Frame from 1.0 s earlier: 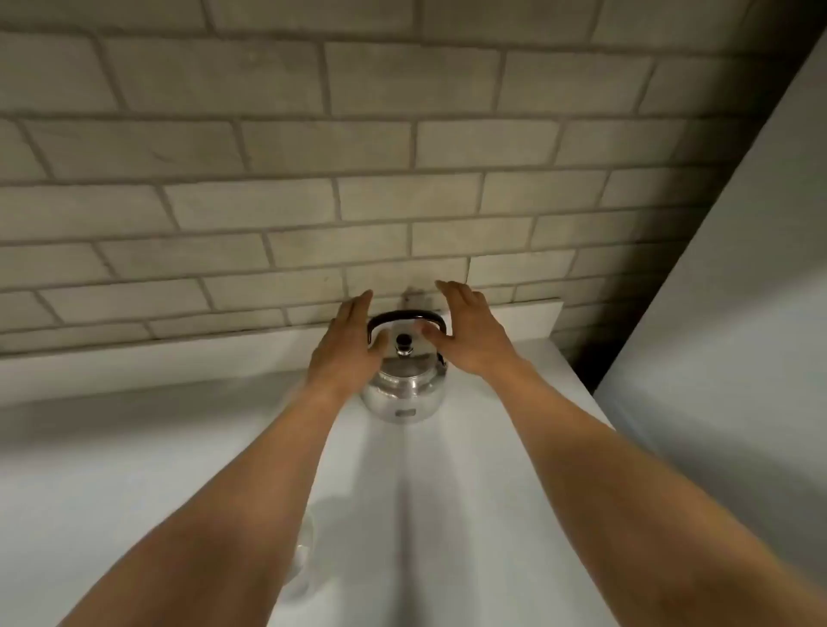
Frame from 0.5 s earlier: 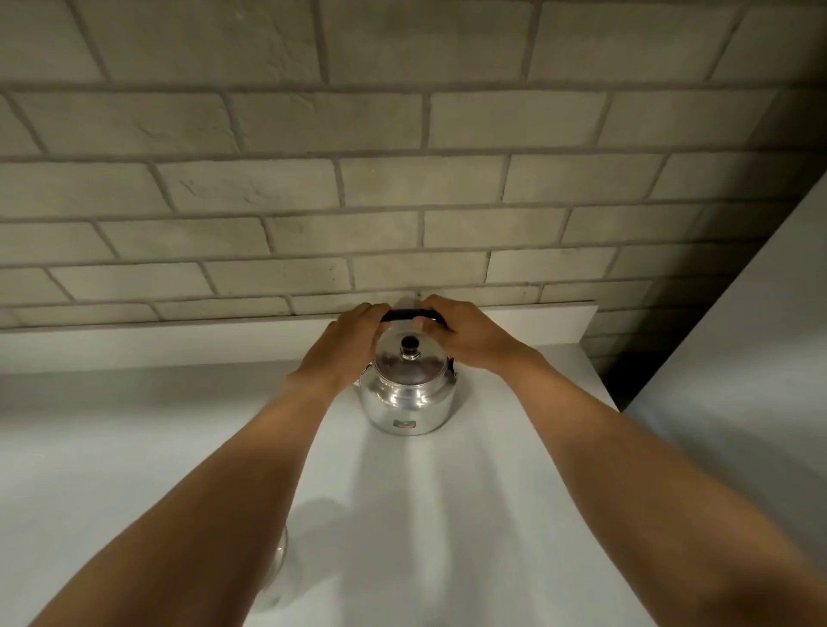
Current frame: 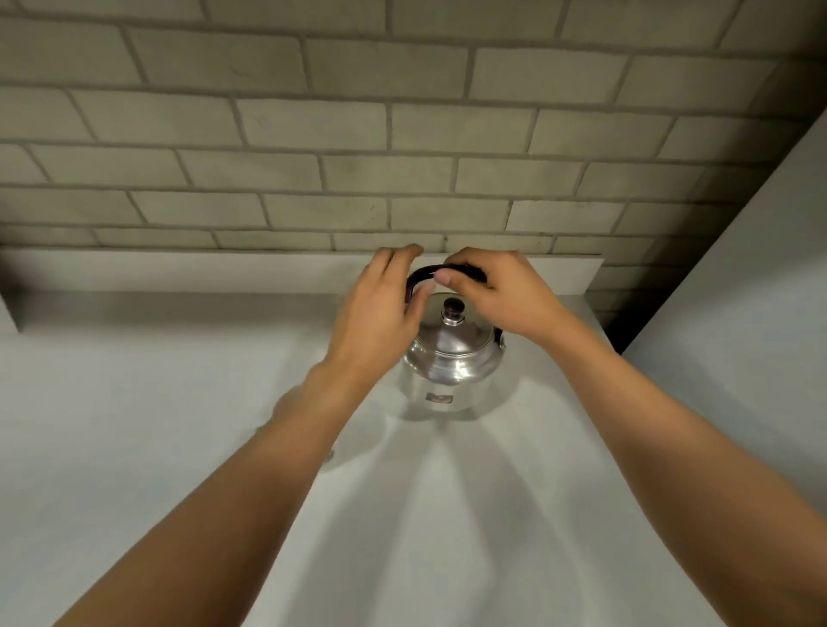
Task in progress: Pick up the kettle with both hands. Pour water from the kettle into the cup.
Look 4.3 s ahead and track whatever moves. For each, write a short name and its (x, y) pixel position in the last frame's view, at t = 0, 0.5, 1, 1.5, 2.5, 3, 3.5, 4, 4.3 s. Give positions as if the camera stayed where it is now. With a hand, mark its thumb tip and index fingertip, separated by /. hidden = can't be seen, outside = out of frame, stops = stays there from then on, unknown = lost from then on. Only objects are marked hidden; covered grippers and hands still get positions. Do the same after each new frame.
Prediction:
silver kettle with black handle: (448, 349) (453, 412) (442, 425) (434, 411) (446, 391) (449, 387) (446, 382) (443, 381) (440, 379)
left hand: (427, 284)/(420, 256) (456, 432)/(431, 368) (439, 432)/(401, 369) (424, 419)/(390, 365) (430, 395)/(399, 349) (428, 392)/(397, 346) (423, 386)/(395, 342) stops
right hand: (440, 268)/(438, 276) (429, 331)/(429, 326) (368, 344)/(372, 330) (311, 353)/(324, 340) (300, 338)/(316, 323) (297, 339)/(316, 320) (296, 336)/(313, 319) (291, 339)/(311, 319) (287, 340)/(307, 318)

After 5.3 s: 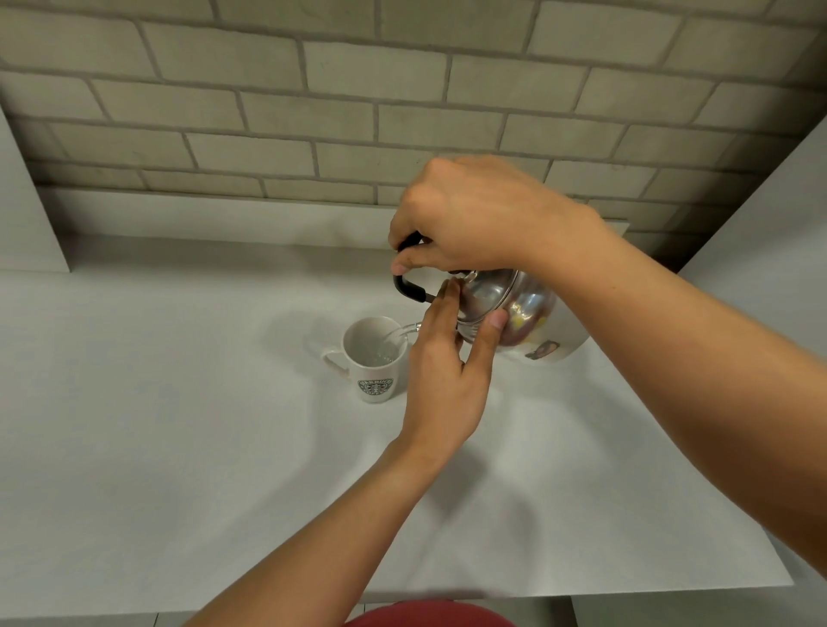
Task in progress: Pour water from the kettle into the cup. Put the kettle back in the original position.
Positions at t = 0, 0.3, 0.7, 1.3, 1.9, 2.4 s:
silver kettle with black handle: (516, 303) (513, 315) (512, 327) (497, 314) (457, 255) (450, 249)
left hand: (493, 306)/(460, 275) (497, 322)/(467, 283) (469, 318)/(459, 317) (462, 249)/(471, 225) (428, 202)/(434, 190) (429, 204)/(435, 195)
right hand: (386, 259)/(396, 246) (401, 259)/(409, 248) (484, 242)/(486, 224) (497, 238)/(492, 225) (496, 209)/(491, 212) (488, 220)/(481, 213)

